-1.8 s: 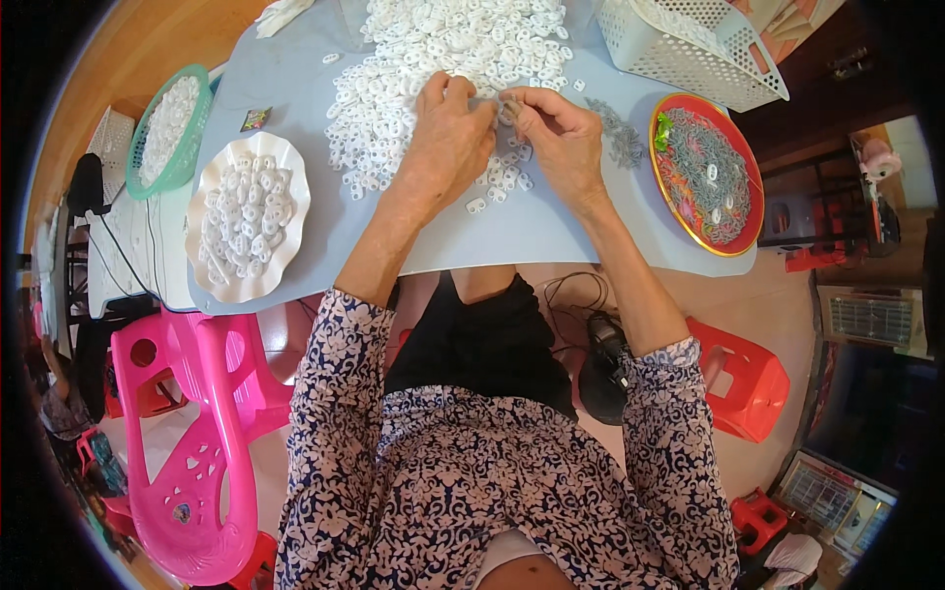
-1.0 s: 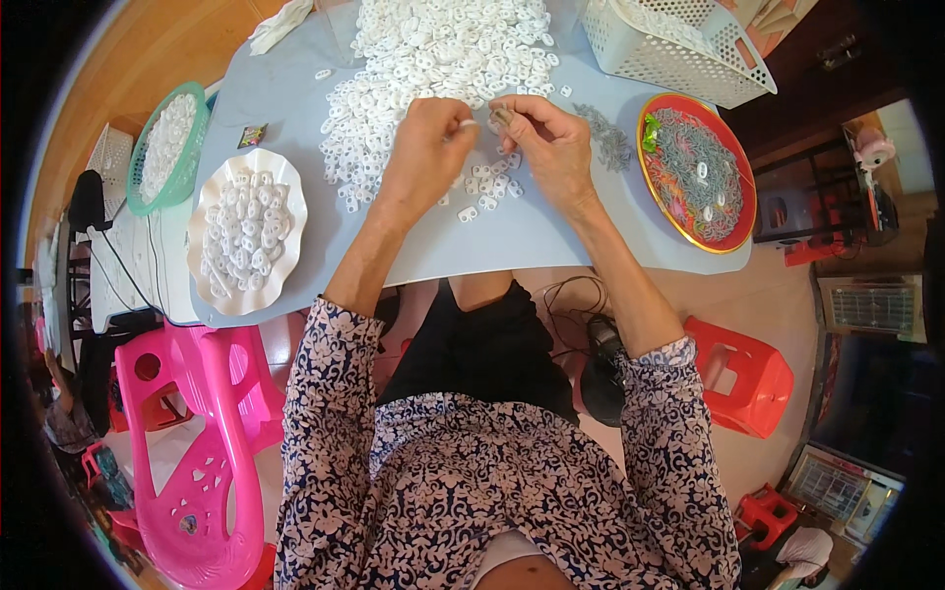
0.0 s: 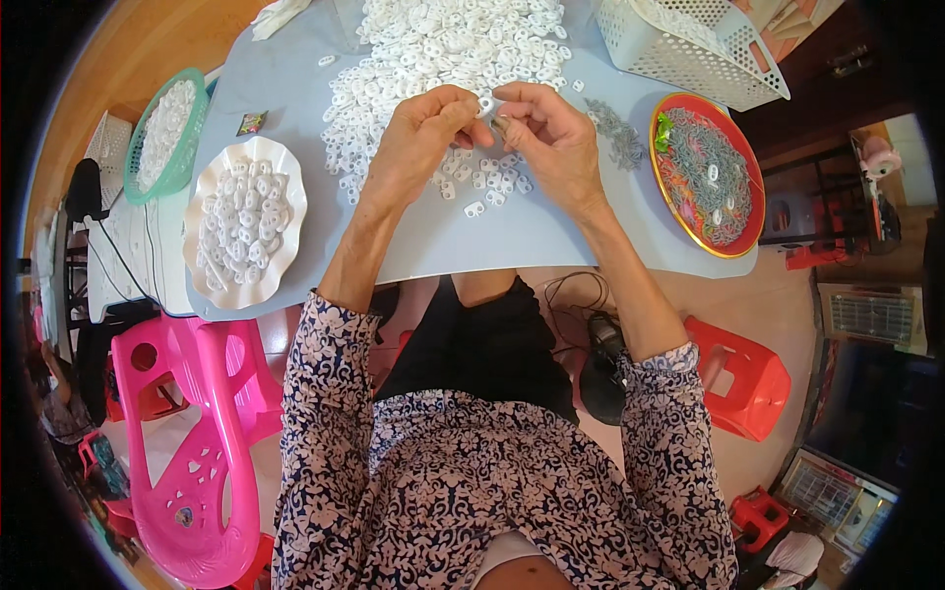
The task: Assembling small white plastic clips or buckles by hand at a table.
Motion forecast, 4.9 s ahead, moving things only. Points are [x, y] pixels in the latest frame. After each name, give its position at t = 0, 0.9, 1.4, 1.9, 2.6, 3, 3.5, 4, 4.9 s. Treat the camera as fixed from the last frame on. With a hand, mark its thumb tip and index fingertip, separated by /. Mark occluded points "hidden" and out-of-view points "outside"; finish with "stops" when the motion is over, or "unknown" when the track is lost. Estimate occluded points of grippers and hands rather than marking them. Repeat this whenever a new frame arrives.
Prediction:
white oval plastic buckle half: [486, 103] [492, 102] [496, 104] [495, 103] [500, 120] [500, 107] [498, 103] [498, 110] [505, 120]
left hand: [470, 102]/[484, 114] [480, 103]/[490, 117] [480, 103]/[490, 113] [480, 103]/[486, 118] [487, 108]/[491, 127] [485, 109]/[492, 120] [481, 104]/[494, 112] [484, 108]/[490, 122] [490, 112]/[493, 129]
right hand: [504, 125]/[499, 96] [508, 116]/[500, 92] [506, 121]/[500, 94] [502, 122]/[499, 93] [489, 137]/[502, 112] [502, 124]/[502, 98] [505, 120]/[508, 98] [498, 128]/[498, 102] [494, 135]/[506, 115]

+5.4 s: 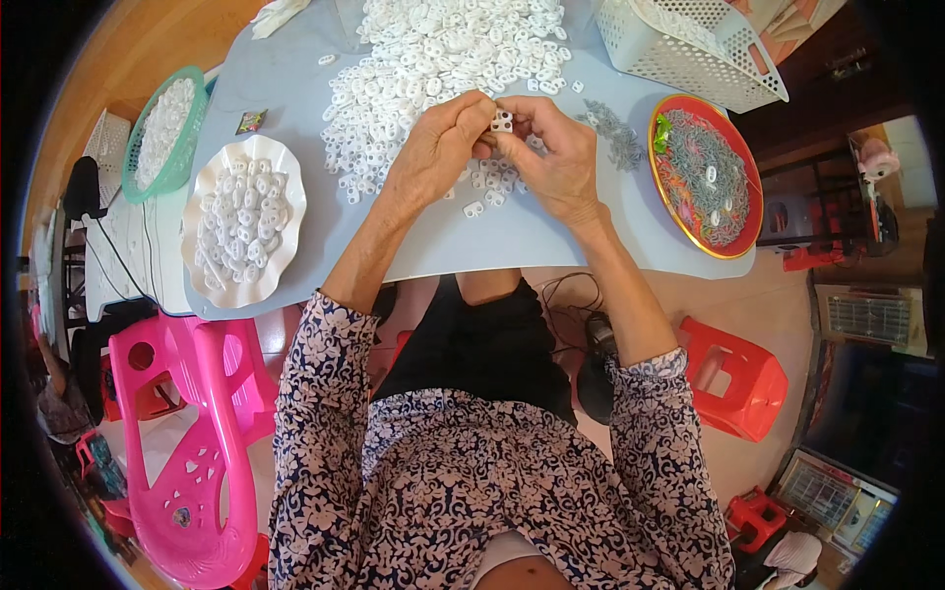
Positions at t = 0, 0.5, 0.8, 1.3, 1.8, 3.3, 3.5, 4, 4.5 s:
white oval plastic buckle half: [502, 118] [506, 125] [506, 131] [511, 129] [510, 109] [494, 100] stops
left hand: [487, 108]/[496, 129] [490, 113]/[489, 137] [491, 119]/[490, 144] [495, 118]/[490, 144] [493, 110]/[499, 122] [481, 99]/[497, 114] stops
right hand: [491, 136]/[504, 109] [497, 135]/[509, 119] [494, 140]/[508, 122] [498, 139]/[510, 123] [512, 123]/[514, 95] [516, 121]/[514, 107] [512, 120]/[513, 101] [519, 118]/[515, 97] [508, 129]/[508, 109]

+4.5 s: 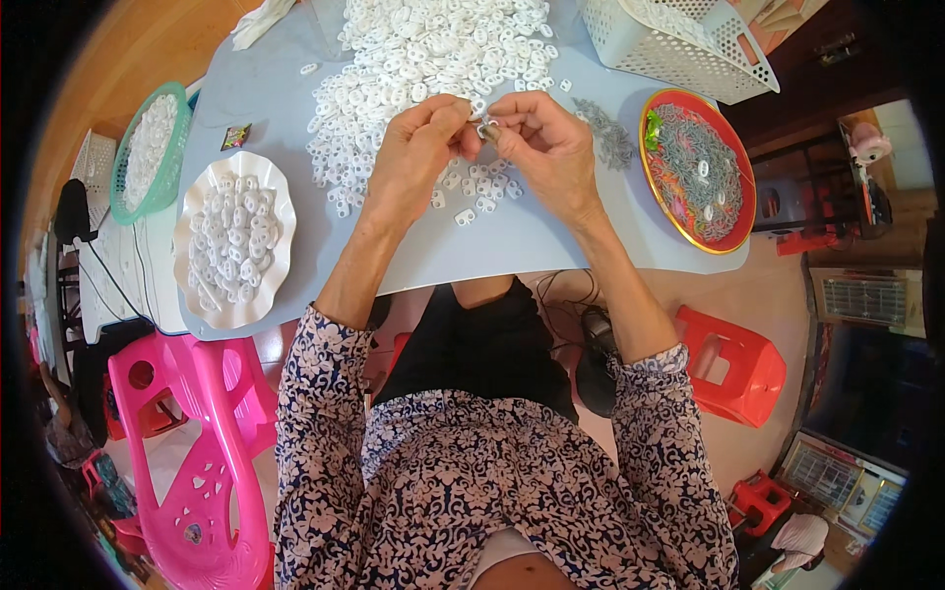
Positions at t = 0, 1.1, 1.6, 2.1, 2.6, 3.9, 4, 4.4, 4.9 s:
white oval plastic buckle half: [477, 109] [490, 104] [484, 112] [492, 105] [489, 107] [495, 130] [495, 132] [497, 132] [490, 113]
left hand: [460, 106]/[477, 123] [474, 105]/[487, 120] [471, 114]/[477, 127] [474, 111]/[487, 118] [474, 109]/[483, 125] [480, 121]/[488, 144] [479, 123]/[486, 146] [480, 122]/[489, 148] [480, 124]/[486, 134]

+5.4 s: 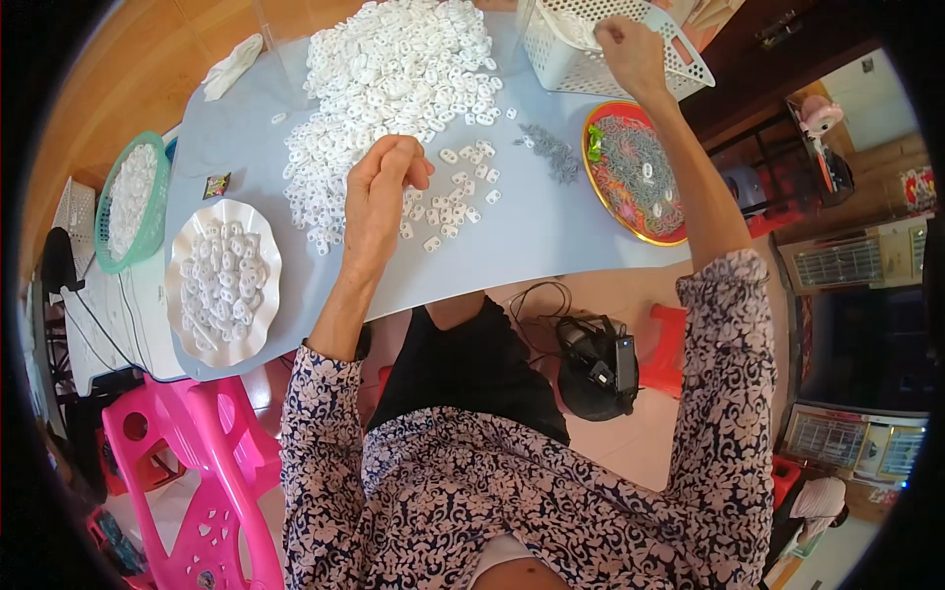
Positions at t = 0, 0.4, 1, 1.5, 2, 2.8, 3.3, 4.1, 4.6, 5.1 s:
white plastic buckle half: hidden [396, 148] [384, 142] [391, 148] [403, 149] [421, 151] [418, 153] [423, 159] [425, 162] [429, 165]
left hand: [403, 146]/[421, 162] [371, 140]/[400, 145] [356, 142]/[386, 136] [366, 142]/[391, 142] [387, 149]/[404, 154] [416, 161]/[423, 163] [413, 157]/[424, 161] unknown
right hand: [594, 26]/[594, 22] [531, 108]/[541, 106] [499, 138]/[495, 132] [464, 157]/[461, 148] [461, 161]/[462, 156] [436, 146]/[427, 139] [477, 113]/[477, 119] [517, 117]/[511, 117] [511, 120]/[512, 119] [502, 124]/[504, 118]

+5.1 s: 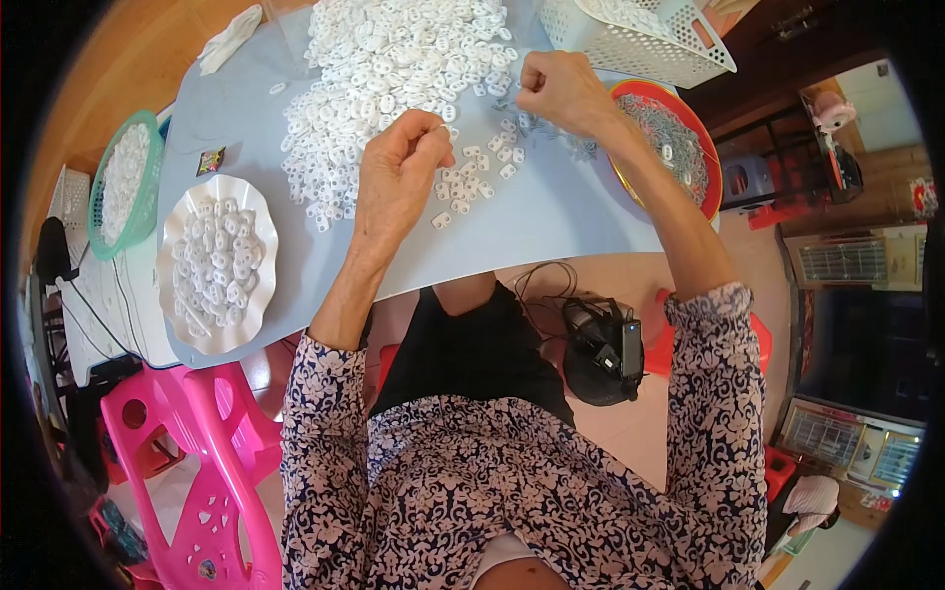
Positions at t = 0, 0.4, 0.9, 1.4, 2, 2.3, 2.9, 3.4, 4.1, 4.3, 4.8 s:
white plastic buckle half: [451, 133] [454, 136] [455, 139] [452, 137] [456, 135] [456, 136] [458, 136] [460, 134] [468, 124] [471, 122] [477, 115]
left hand: [440, 133]/[448, 138] [441, 137]/[449, 146] [445, 139]/[450, 149] [443, 138]/[449, 148] [451, 142]/[454, 147] [445, 140]/[454, 144] [451, 143]/[457, 145] [452, 141]/[458, 143] [454, 112]/[452, 103] [454, 115]/[453, 110] [450, 121]/[457, 117]
right hand: [527, 96]/[529, 91] [473, 118]/[463, 114] [466, 122]/[460, 108] [463, 124]/[457, 111] [458, 128]/[462, 134] [464, 124]/[461, 134] [471, 118]/[469, 130] [466, 120]/[465, 130] [509, 91]/[499, 93] [504, 93]/[492, 96] [489, 105]/[470, 107]

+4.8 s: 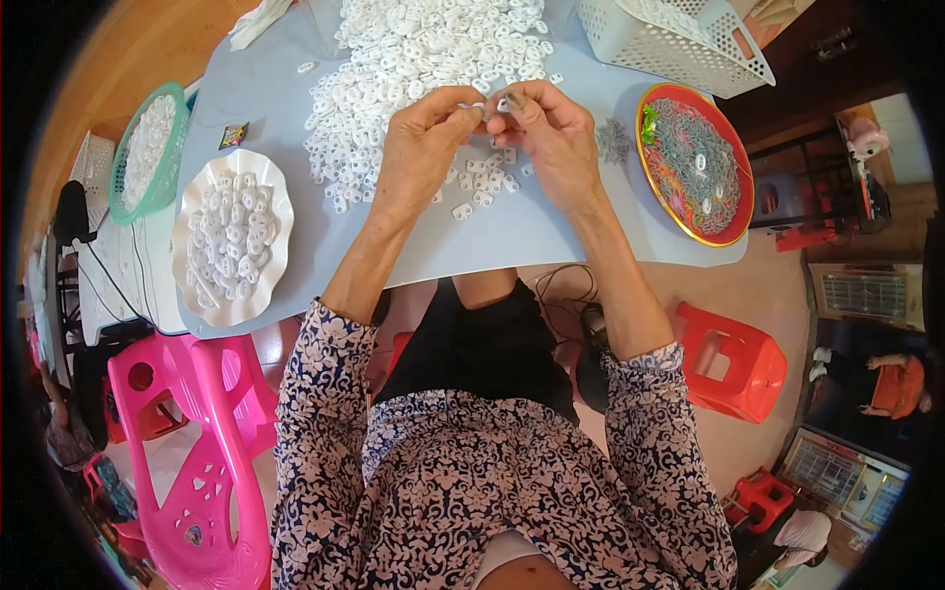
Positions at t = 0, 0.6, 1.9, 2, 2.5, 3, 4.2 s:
white plastic buckle half: [503, 106] [504, 103] [505, 115] [495, 120] [483, 123] stops
left hand: [476, 111]/[484, 108] [478, 115]/[484, 109] [457, 106]/[471, 121] [452, 102]/[471, 117] [464, 100]/[478, 122] stops
right hand: [517, 97]/[497, 98] [521, 93]/[503, 101] [515, 103]/[499, 99] [507, 107]/[493, 101] [499, 119]/[495, 103] stops

